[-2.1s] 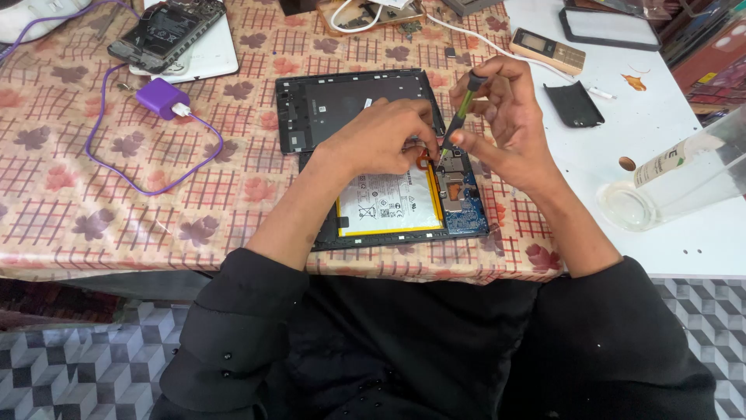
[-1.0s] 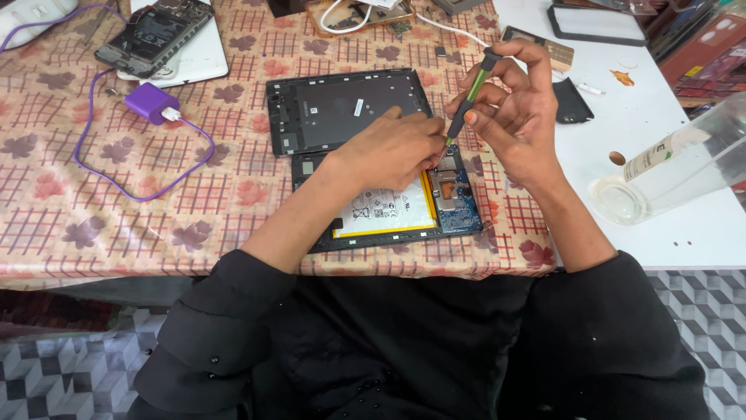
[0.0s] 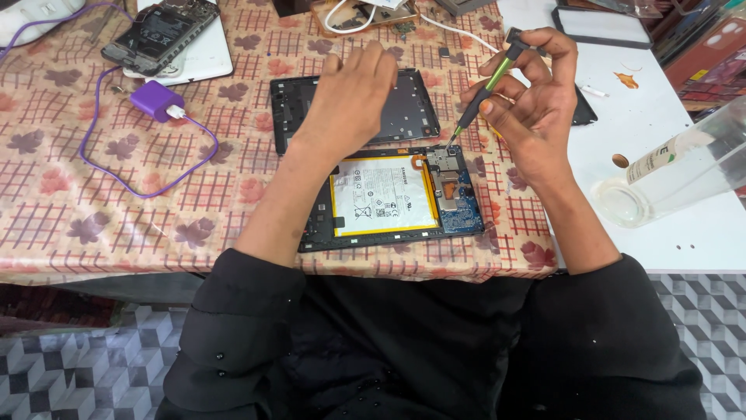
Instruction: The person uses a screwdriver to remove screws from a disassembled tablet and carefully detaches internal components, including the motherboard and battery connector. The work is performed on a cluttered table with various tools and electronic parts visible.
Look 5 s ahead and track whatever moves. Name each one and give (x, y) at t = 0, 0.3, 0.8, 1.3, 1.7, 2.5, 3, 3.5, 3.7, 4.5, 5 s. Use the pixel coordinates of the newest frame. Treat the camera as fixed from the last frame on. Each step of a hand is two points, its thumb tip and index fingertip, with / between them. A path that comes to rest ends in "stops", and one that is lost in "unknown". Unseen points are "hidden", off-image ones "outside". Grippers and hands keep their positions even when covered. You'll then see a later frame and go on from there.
green and black precision screwdriver: (483, 94) (481, 94) (489, 118) (464, 121) (457, 135) (437, 132) (466, 133) (466, 142) (466, 144) (459, 120) (484, 157)
left hand: (373, 90)/(388, 73) (378, 71)/(389, 59) (430, 207)/(436, 153) (427, 173)/(431, 142) (416, 174)/(414, 147) (413, 178)/(403, 147) (424, 179)/(429, 149) (433, 195)/(431, 162) (437, 197)/(433, 162) (424, 165)/(426, 151) (425, 157)/(424, 148)
right hand: (480, 102)/(526, 50) (480, 104)/(526, 50) (474, 119)/(518, 61) (469, 129)/(461, 76) (455, 144)/(435, 97) (442, 144)/(418, 101) (466, 142)/(445, 134) (460, 151)/(447, 140) (460, 152)/(446, 141) (480, 120)/(448, 100) (459, 151)/(458, 111)

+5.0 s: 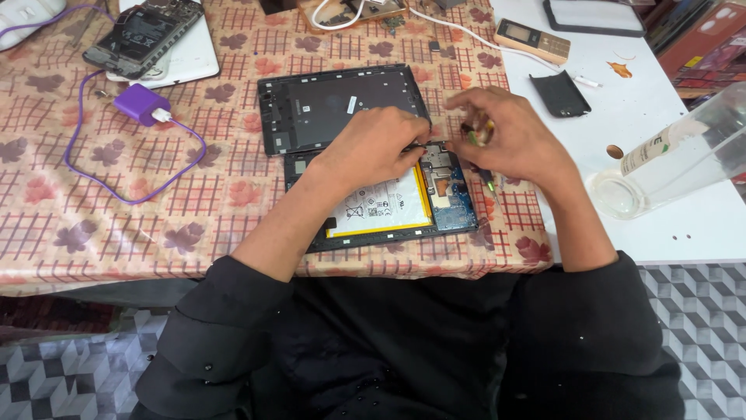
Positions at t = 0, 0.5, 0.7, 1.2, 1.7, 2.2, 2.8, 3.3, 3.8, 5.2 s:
green and black precision screwdriver: (478, 152) (472, 118) (469, 112) (470, 111) (470, 114) (469, 114) (475, 120) (468, 117) (473, 120) (473, 123)
left hand: (419, 153)/(417, 144) (414, 148)/(420, 141) (414, 149)/(417, 144) (413, 150)/(418, 146) (415, 149)/(420, 144) (416, 149)/(420, 144) (413, 151)/(416, 145) (429, 173)/(427, 160) (430, 179)/(428, 163) (430, 157)/(425, 151)
right hand: (453, 146)/(451, 106) (469, 112)/(474, 60) (465, 104)/(480, 54) (464, 102)/(483, 61) (463, 107)/(483, 66) (462, 109)/(481, 67) (475, 128)/(503, 84) (465, 131)/(483, 67) (468, 122)/(495, 72) (480, 128)/(497, 82)

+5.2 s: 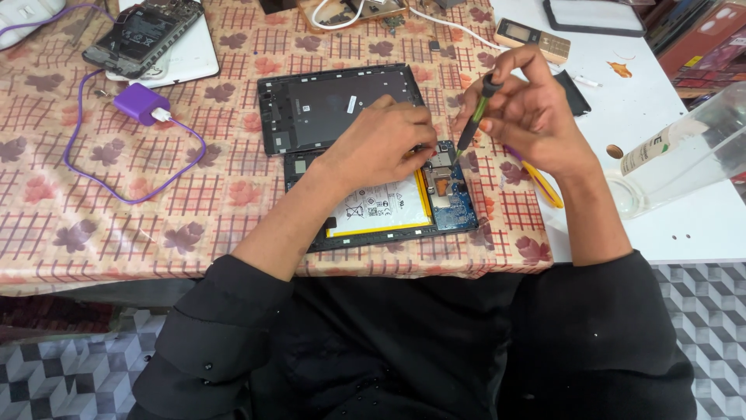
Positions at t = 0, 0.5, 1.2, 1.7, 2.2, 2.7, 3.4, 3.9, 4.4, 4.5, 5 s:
green and black precision screwdriver: (473, 123) (476, 120) (475, 117) (483, 104) (526, 69) (524, 76) (482, 166) (481, 173) stops
left hand: (429, 157)/(424, 151) (432, 160)/(436, 154) (434, 156)/(439, 153) (440, 167)/(446, 162) (436, 180)/(455, 149) (403, 118)/(402, 107) (367, 99)/(374, 92) (394, 124)/(400, 116) (402, 130)/(406, 123) (403, 131)/(407, 124) (431, 219)/(456, 170)
right hand: (480, 128)/(497, 82) (476, 122)/(498, 72) (473, 123)/(495, 67) (488, 102)/(525, 54) (537, 66)/(591, 2) (527, 73)/(574, 17) (484, 173)/(493, 119) (485, 186)/(493, 132) (485, 189)/(493, 136) (486, 188)/(493, 136) (490, 190)/(501, 139)

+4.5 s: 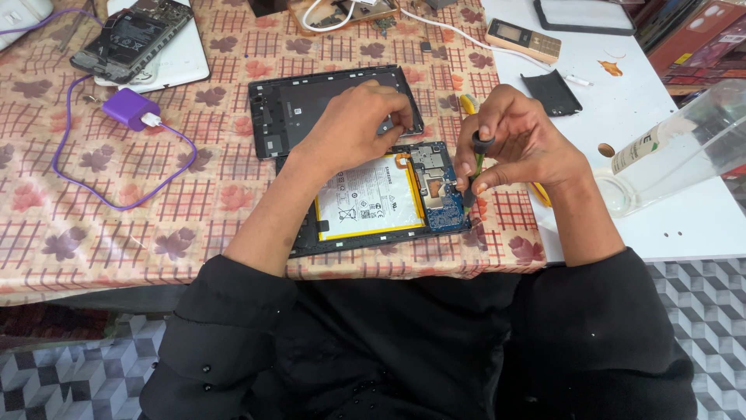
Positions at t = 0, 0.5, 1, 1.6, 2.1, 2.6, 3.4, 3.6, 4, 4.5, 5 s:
left hand: (397, 132)/(400, 125) (425, 219)/(449, 170) (420, 213)/(445, 172) (422, 217)/(446, 173) (440, 227)/(461, 188) (449, 234)/(457, 204) (447, 237)/(457, 215) (449, 234)/(459, 210) (448, 234)/(459, 210) (445, 230)/(450, 208) (450, 229)/(459, 219)
right hand: (479, 188)/(485, 136) (484, 190)/(494, 139) (482, 183)/(489, 130) (497, 192)/(506, 148) (494, 189)/(498, 150) (483, 191)/(481, 148) (492, 188)/(499, 144) (487, 192)/(490, 144) (488, 190)/(486, 139) (478, 181)/(473, 132) (491, 164)/(497, 117)

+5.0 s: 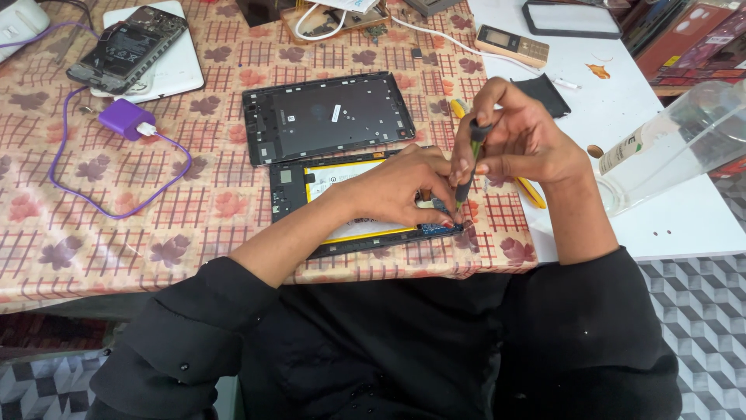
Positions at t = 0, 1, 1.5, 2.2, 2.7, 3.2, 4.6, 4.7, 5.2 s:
green and black precision screwdriver: (470, 167) (502, 65) (434, 118) (418, 134) (406, 146) (426, 120) (422, 101) (446, 84) (460, 95)
left hand: (445, 232)/(453, 222) (403, 129)/(386, 123) (375, 91)/(373, 91) (396, 123)/(398, 114) (388, 163)/(402, 143) (393, 153)/(401, 145) (386, 155)/(389, 149) (399, 156)/(403, 142) (411, 192)/(412, 149)
right hand: (483, 168)/(487, 121) (503, 76)/(552, 19) (444, 145)/(409, 144) (420, 198)/(397, 165) (423, 200)/(404, 178) (438, 143)/(415, 142) (442, 135)/(419, 130) (452, 102)/(432, 101) (447, 83)/(471, 32)

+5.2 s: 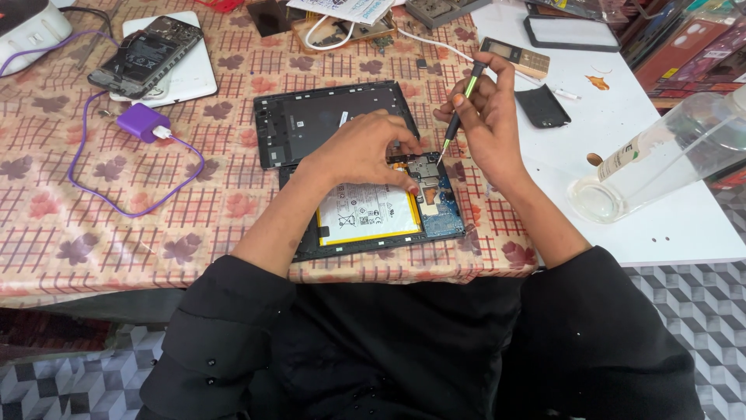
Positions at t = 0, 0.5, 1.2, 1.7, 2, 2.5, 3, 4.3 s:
green and black precision screwdriver: (463, 104) (473, 107) (476, 132) (493, 184) (492, 191) (487, 196) (480, 204) (447, 198)
left hand: (414, 197)/(415, 155) (419, 202)/(416, 159) (417, 170)/(420, 155) (424, 177)/(423, 154) (420, 173)/(421, 153) (425, 181)/(420, 155) (424, 180)/(420, 156) (402, 159)/(419, 155)
right hand: (450, 92)/(474, 44) (466, 87)/(491, 45) (469, 142)/(505, 90) (488, 187)/(524, 169) (484, 193)/(513, 183) (480, 197)/(508, 200) (475, 208)/(502, 226) (446, 209)/(464, 219)

